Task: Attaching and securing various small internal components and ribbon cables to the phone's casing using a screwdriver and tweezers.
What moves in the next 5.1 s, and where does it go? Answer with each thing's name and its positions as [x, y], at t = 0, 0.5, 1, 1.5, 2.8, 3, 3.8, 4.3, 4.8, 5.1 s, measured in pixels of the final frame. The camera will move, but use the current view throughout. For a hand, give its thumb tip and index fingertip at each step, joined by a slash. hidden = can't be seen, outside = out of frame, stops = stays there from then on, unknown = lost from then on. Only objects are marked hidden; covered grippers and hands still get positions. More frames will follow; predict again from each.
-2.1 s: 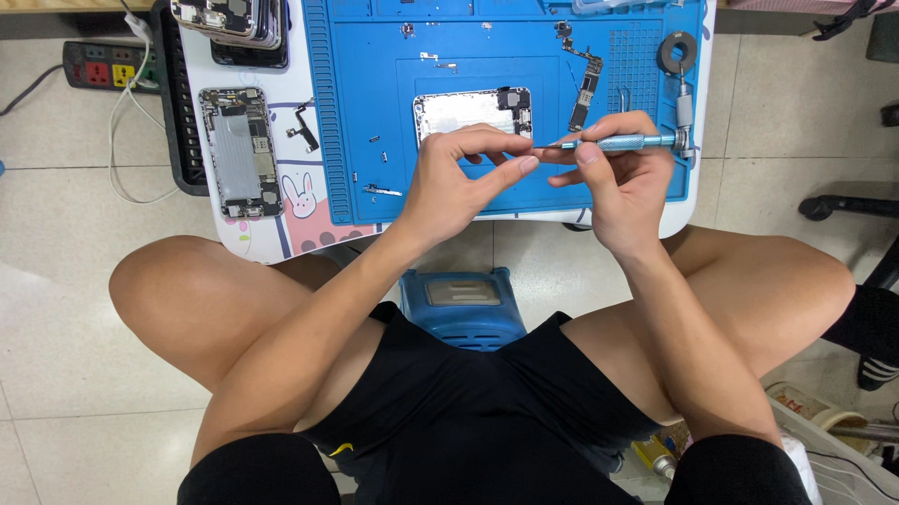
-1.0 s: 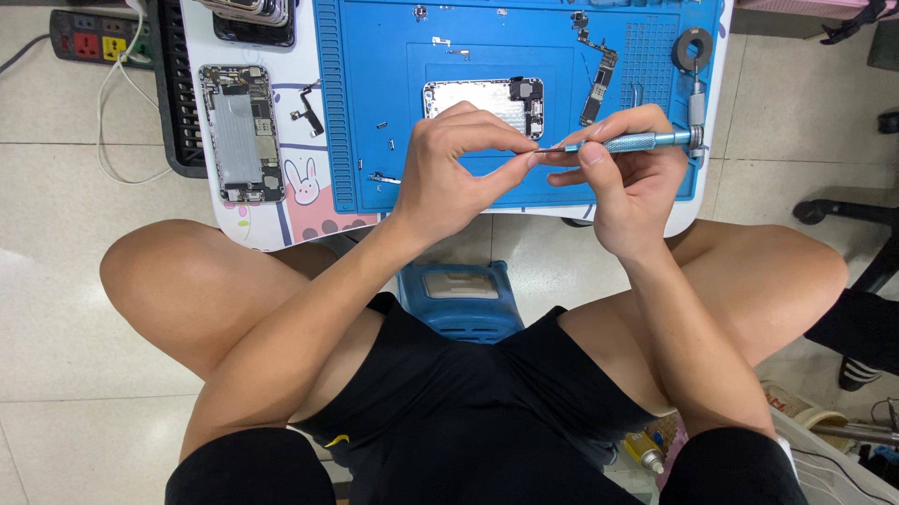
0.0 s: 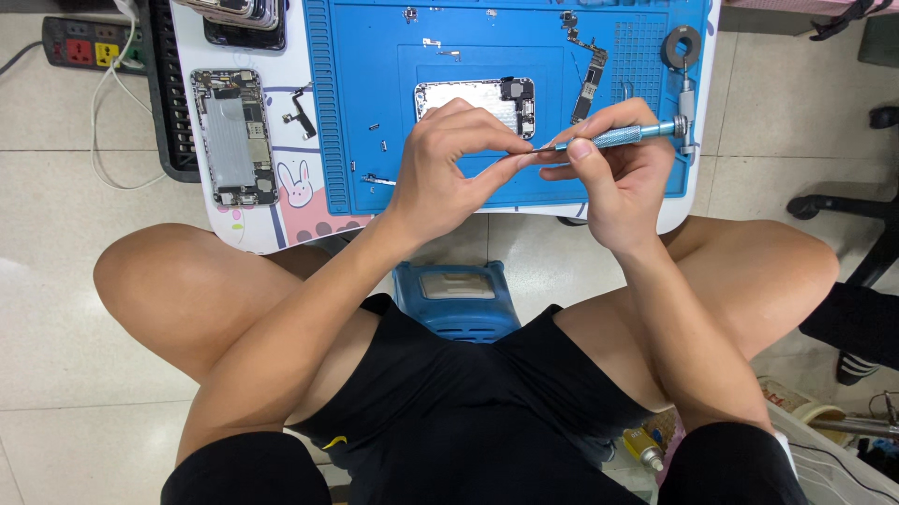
blue precision screwdriver: [618, 136] [617, 101] [580, 100] [568, 104] [582, 101] [584, 101] [599, 76] [606, 76] [614, 83] [612, 88]
left hand: [527, 156]/[537, 153] [508, 139]/[512, 94] [517, 136]/[517, 90] [524, 137]/[517, 90] [514, 110]/[522, 91] [506, 98]/[521, 89] [511, 109]/[522, 87] [530, 118]/[523, 95] [545, 107]/[539, 102] [536, 111]/[534, 108]
right hand: [576, 141]/[584, 139] [579, 100]/[585, 97] [547, 97]/[552, 99] [537, 101]/[542, 104] [548, 103]/[549, 99] [547, 103]/[548, 99] [572, 74]/[573, 78] [578, 73]/[577, 76] [590, 78]/[589, 83] [584, 87]/[583, 88]

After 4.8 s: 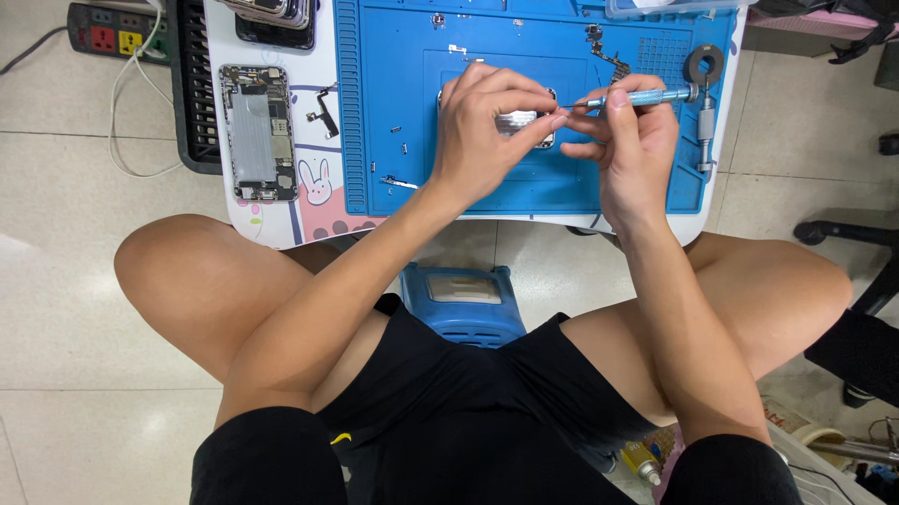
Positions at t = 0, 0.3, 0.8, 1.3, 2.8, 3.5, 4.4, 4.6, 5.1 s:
blue precision screwdriver: [635, 98] [634, 103] [701, 89] [662, 98] [557, 126] [551, 135] [586, 156] [672, 157] [743, 185]
small black speaker module: hidden hidden [534, 98] [534, 98] [534, 98] [534, 98] [409, 58] [383, 56] [392, 59]
left hand: [565, 118]/[560, 113] [557, 121]/[555, 119] [424, 59]/[422, 63] [399, 88]/[392, 77] [506, 137]/[522, 100] [511, 139]/[519, 93] [396, 57]/[400, 49] [367, 55]/[369, 36] [385, 29]/[378, 16]
right hand: [612, 92]/[610, 97] [606, 100]/[604, 101] [685, 78]/[656, 87] [638, 87]/[623, 93] [543, 129]/[551, 93] [554, 99]/[562, 107] [578, 111]/[568, 102] [657, 125]/[622, 112] [754, 172]/[716, 147]

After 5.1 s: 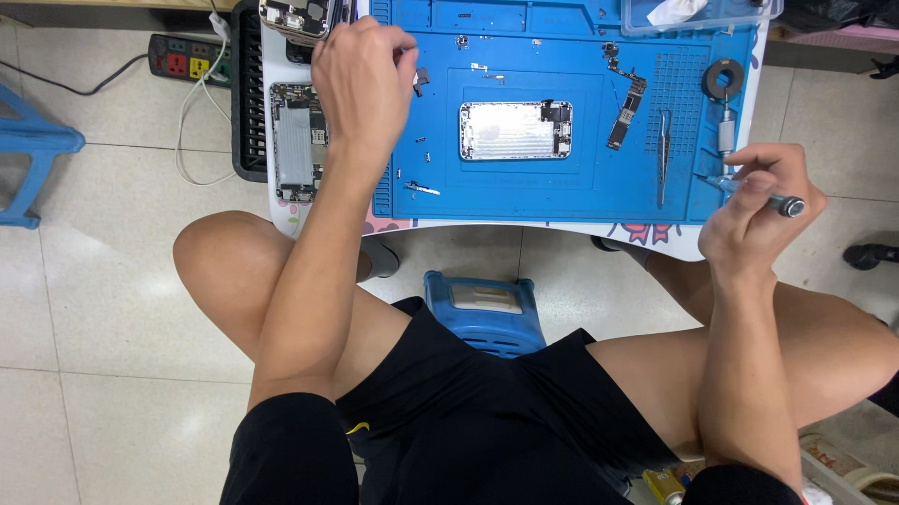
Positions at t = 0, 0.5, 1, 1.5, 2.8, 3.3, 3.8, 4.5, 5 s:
blue precision screwdriver: [751, 194] [787, 163] [761, 157] [725, 137] [705, 151] stops
left hand: [414, 53]/[409, 43] [463, 16]/[458, 12] [449, 8]/[455, 13] [422, 15]/[418, 21] outside/[29, 173] [138, 155]/[150, 158] [137, 151]/[158, 168] [141, 216]/[155, 227] [165, 212]/[182, 225]
right hand: [763, 182]/[730, 159] [781, 130]/[782, 134] [768, 155]/[775, 136] [729, 141]/[741, 126] unknown

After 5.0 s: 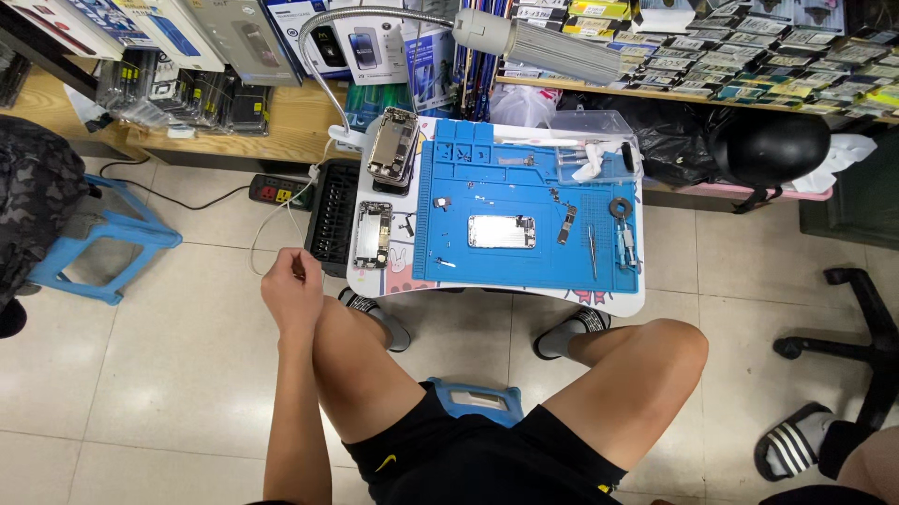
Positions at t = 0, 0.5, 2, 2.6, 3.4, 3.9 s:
left hand: [303, 258]/[308, 267] [313, 267]/[319, 274] [331, 301]/[339, 298] [375, 284]/[383, 282] [536, 298]/[543, 305] [512, 319]/[517, 326]

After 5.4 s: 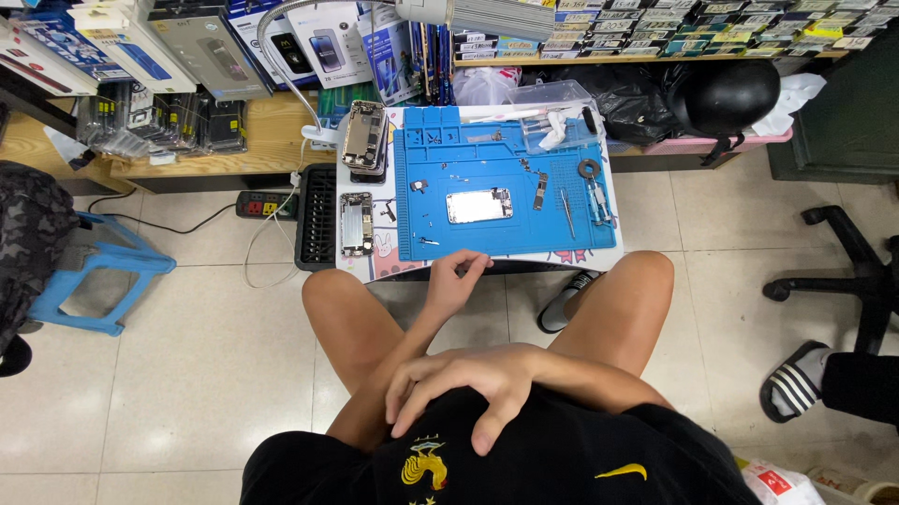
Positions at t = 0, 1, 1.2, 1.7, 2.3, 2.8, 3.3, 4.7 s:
left hand: [485, 259]/[494, 265] [498, 298]/[502, 303] [499, 302]/[503, 307] [502, 310]/[505, 316] [502, 317]/[504, 316] [504, 333]/[506, 329] [512, 330]/[514, 327] [491, 178]/[495, 174]
right hand: [483, 454]/[404, 438] [502, 313]/[496, 304] [503, 313]/[498, 307] [503, 319]/[499, 317] [506, 322]/[504, 322] [506, 336]/[505, 336] [513, 333]/[513, 332] [498, 174]/[495, 176]

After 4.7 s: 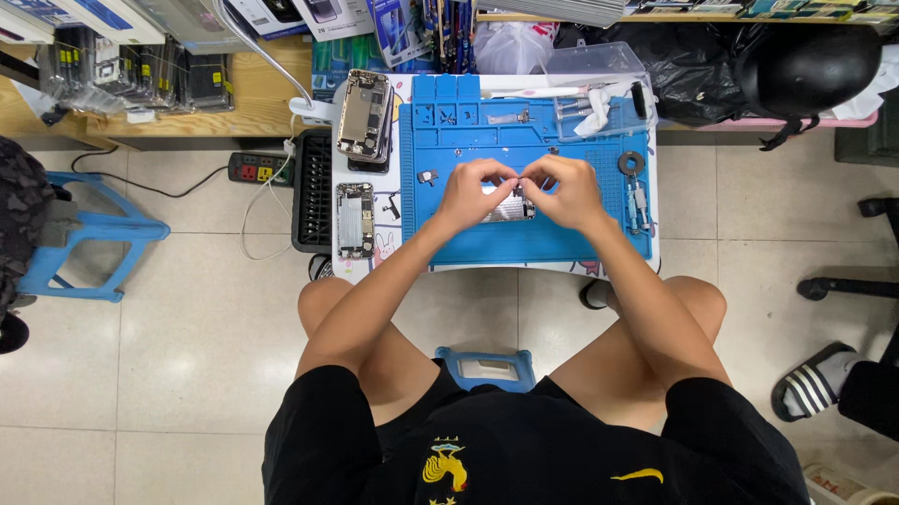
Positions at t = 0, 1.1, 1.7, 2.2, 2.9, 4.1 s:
left hand: [518, 188]/[522, 183] [521, 203]/[525, 199] [524, 207]/[528, 206] [532, 203]/[537, 199] [538, 198]/[543, 194] [537, 197]/[541, 192]
right hand: [526, 183]/[523, 186] [528, 198]/[528, 200] [532, 205]/[528, 206] [537, 206]/[535, 208] [566, 194]/[564, 189] [570, 195]/[568, 193]

